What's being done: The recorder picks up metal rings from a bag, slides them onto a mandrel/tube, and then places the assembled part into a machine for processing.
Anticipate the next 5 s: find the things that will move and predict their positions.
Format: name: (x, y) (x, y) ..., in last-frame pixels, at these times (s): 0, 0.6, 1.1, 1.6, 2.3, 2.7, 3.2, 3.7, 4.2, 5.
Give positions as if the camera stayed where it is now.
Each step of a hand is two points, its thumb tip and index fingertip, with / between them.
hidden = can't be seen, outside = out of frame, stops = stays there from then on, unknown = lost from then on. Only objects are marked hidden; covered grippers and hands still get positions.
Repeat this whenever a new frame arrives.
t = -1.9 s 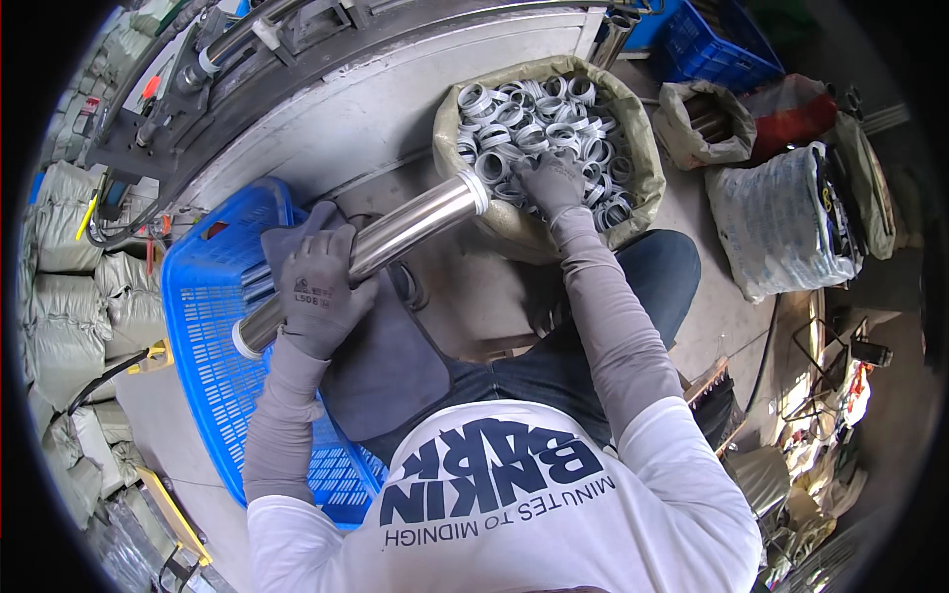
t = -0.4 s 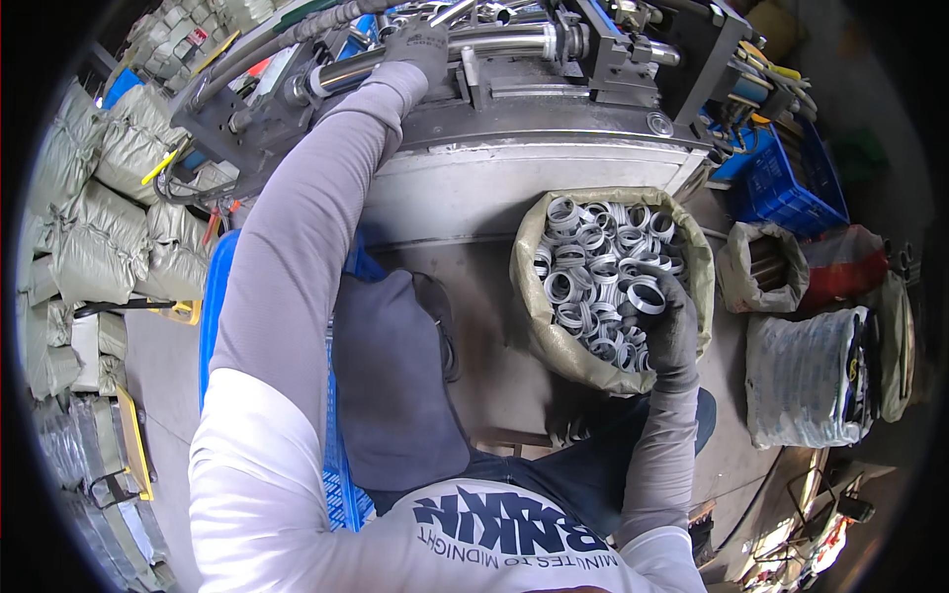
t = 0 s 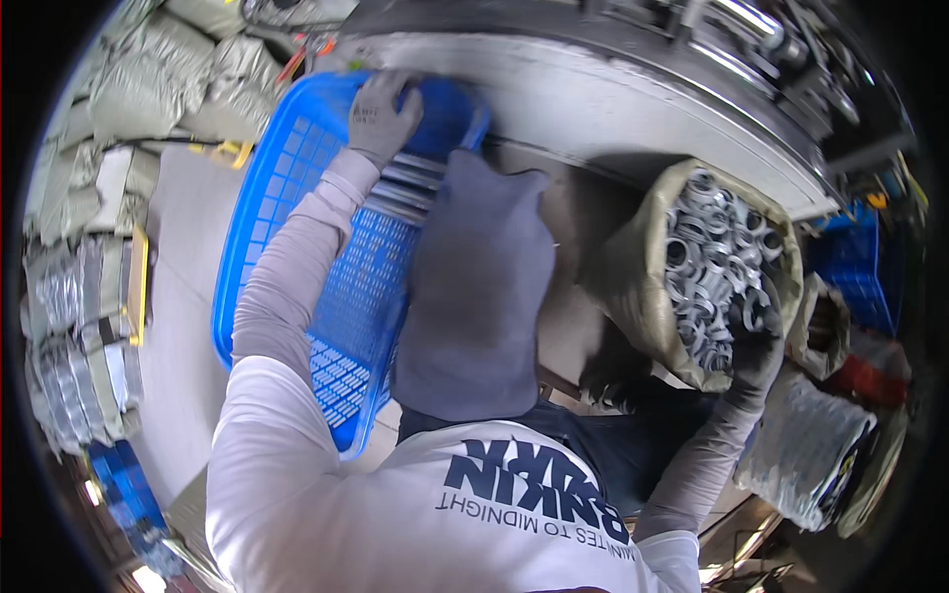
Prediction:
shiny steel tube: (389, 208) (376, 213) (383, 267) (425, 252) (547, 283) (583, 234) (722, 204) (587, 272) (592, 279) (576, 274)
light grey ring: (756, 308) (739, 304) (688, 282) (662, 292) (642, 310) (685, 306) (590, 291) (417, 268) (424, 268) (418, 261)
light grey ring: hidden hidden hidden hidden hidden hidden hidden (717, 289) (689, 295) (679, 299)
left hand: (415, 98)/(419, 85) (414, 233)/(416, 220) (415, 249)/(419, 249) (466, 248)/(496, 190) (591, 308)/(613, 281) (592, 336)/(593, 292) (613, 233)/(629, 180) (571, 282)/(594, 246) stops
right hand: (769, 311)/(764, 281) (744, 300)/(744, 277) (707, 273)/(689, 255) (694, 268)/(651, 266) (661, 294)/(644, 277) (689, 292)/(683, 276) (676, 275)/(691, 279) (757, 316)/(747, 274) (688, 292)/(705, 270) (703, 283)/(686, 265)

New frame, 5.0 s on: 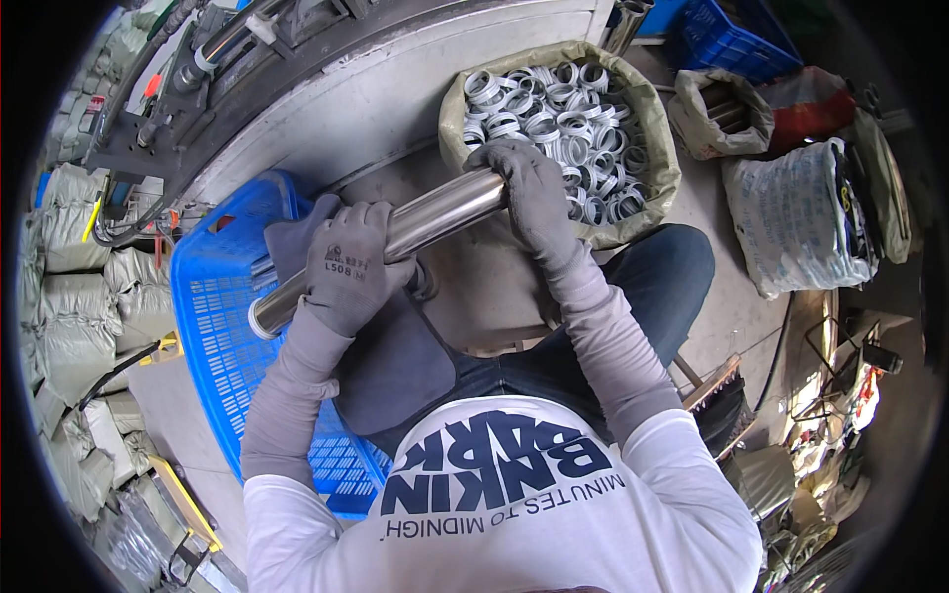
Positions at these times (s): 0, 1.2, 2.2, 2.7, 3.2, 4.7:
shiny steel tube: (380, 242) outside (258, 14) stops
shiny steel tube: (291, 287) (291, 287) (291, 287) (318, 323) (263, 297) (361, 209)
light grey ring: (262, 319) (157, 84) hidden hidden hidden (201, 61)
light grey ring: (501, 187) outside outside outside hidden hidden
light grey ring: hidden hidden (599, 150) (586, 147) (511, 166) (523, 188)
left hand: (399, 255)/(387, 213) outside (277, 290)/(276, 282) (354, 317)/(345, 299) (272, 291)/(251, 271) (429, 290)/(419, 251)
right hand: (501, 156)/(480, 156) (589, 129)/(567, 114) (603, 151)/(594, 129) (573, 169)/(571, 128) (520, 134)/(483, 141) (505, 170)/(489, 163)

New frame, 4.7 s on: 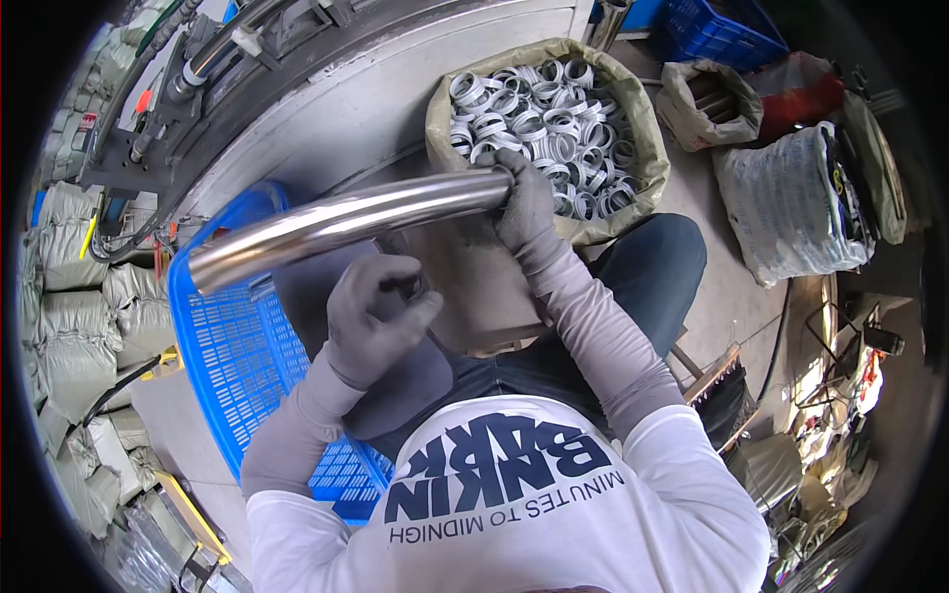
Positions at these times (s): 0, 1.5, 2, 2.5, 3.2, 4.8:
shiny steel tube: (350, 216) (364, 244) (362, 251) (347, 259) (286, 149) (247, 17)
light grey ring: (509, 187) (258, 338) (257, 336) (247, 355) (193, 244) hidden
light grey ring: hidden (491, 177) (484, 190) (456, 180) (447, 75) outside
left hand: (418, 292)/(406, 255) (387, 257)/(376, 215) (390, 260)/(380, 216) (362, 280)/(348, 233) (312, 170)/(298, 123) (307, 283)/(301, 271)
right hand: (489, 170)/(474, 164) (461, 191)/(460, 155) (476, 163)/(454, 164) (503, 123)/(518, 106) (558, 135)/(557, 129) (565, 169)/(563, 135)

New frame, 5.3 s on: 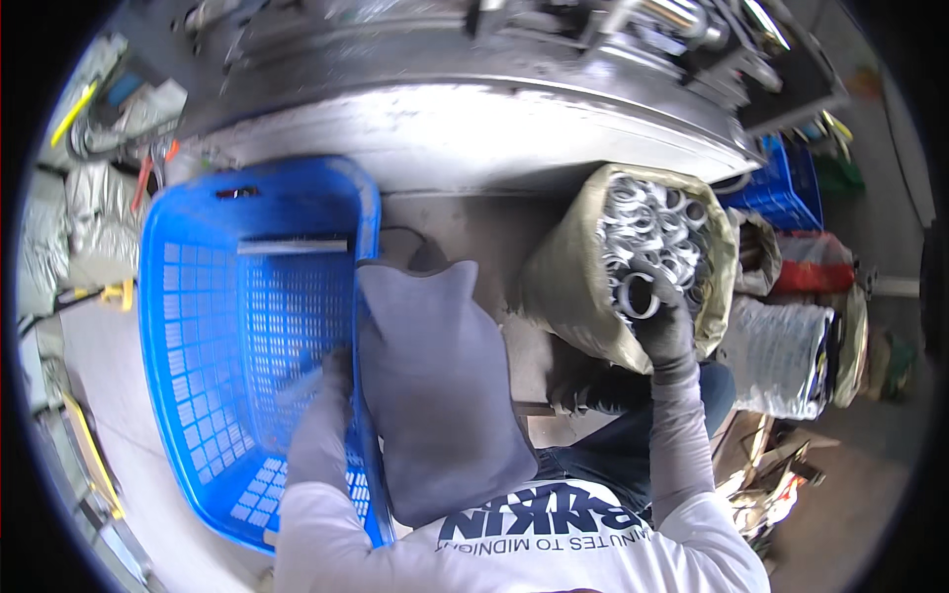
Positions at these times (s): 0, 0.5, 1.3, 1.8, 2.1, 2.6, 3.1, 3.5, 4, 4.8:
shiny steel tube: (316, 382) (344, 343) (572, 405) (583, 351) (660, 323) (613, 387) (578, 381) (627, 406) (605, 398) (551, 385)
light grey ring: (639, 295) (716, 376) (730, 435) (721, 395) (746, 411) (647, 559) (588, 552) (669, 560) (632, 550) (529, 564)
light grey ring: hidden hidden hidden hidden hidden (663, 263) (667, 282) (661, 329) (650, 338) (656, 336)
left hand: (361, 345)/(363, 339) (375, 351)/(348, 298) (570, 367)/(588, 329) (601, 426)/(634, 397) (560, 326)/(581, 260) (556, 373)/(580, 335) (545, 371)/(560, 331) (558, 372)/(576, 334) (549, 370)/(571, 326) (513, 379)/(531, 328)
right hand: (652, 291)/(640, 268) (688, 289)/(651, 286) (650, 332)/(624, 317) (650, 307)/(632, 294) (677, 277)/(658, 253) (672, 279)/(680, 275) (680, 326)/(712, 283) (696, 348)/(670, 316) (674, 324)/(652, 310) (722, 293)/(713, 280)

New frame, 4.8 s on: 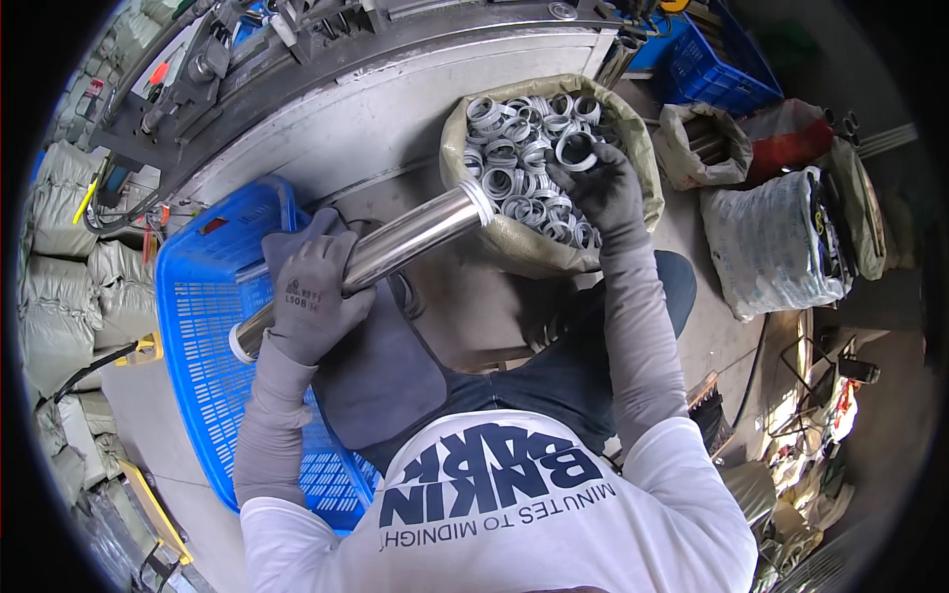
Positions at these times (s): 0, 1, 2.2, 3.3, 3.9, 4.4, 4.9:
shiny steel tube: (360, 264) (298, 6) stops
shiny steel tube: hidden hidden (310, 343) (361, 282) (341, 217) (379, 207) (393, 243)
light grey ring: (242, 344) (204, 70) hidden (228, 49) stops
light grey ring: (477, 202) outside outside hidden hidden hidden hidden
light grey ring: (577, 150) (570, 178) (543, 175) (480, 242) (509, 212) (254, 304) (265, 315)
left hand: (365, 284)/(355, 233) (333, 5)/outside (334, 327)/(330, 324) (443, 268)/(432, 240) (350, 245)/(368, 222) (381, 230)/(373, 177) (401, 262)/(397, 217)
right hand: (593, 155)/(577, 147) (587, 172)/(576, 152) (533, 174)/(532, 151) (475, 218)/(460, 212) (481, 212)/(489, 183) (527, 218)/(527, 209) (520, 196)/(519, 162)

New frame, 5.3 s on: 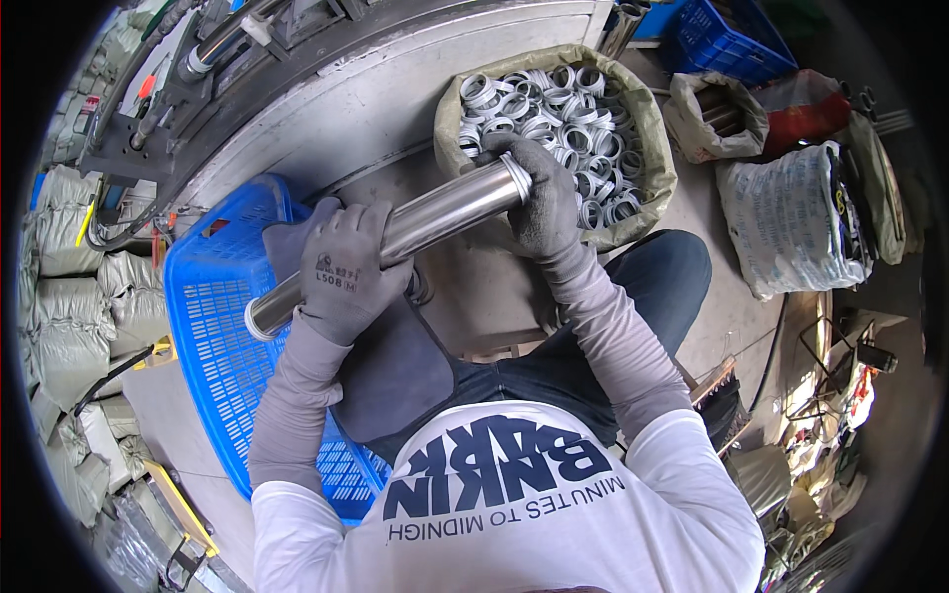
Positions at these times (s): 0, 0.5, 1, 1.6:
shiny steel tube: (385, 237) (374, 242) (411, 235) (376, 126)
light grey ring: (259, 320) (253, 319) (267, 302) (225, 186)
light grey ring: (515, 176) (502, 190) (569, 191) (554, 94)
left hand: (399, 254)/(388, 212) (400, 257)/(391, 214) (397, 267)/(393, 203) (365, 157)/(371, 102)
right hand: (513, 175)/(493, 154) (492, 182)/(488, 164) (549, 200)/(540, 156) (620, 156)/(596, 145)

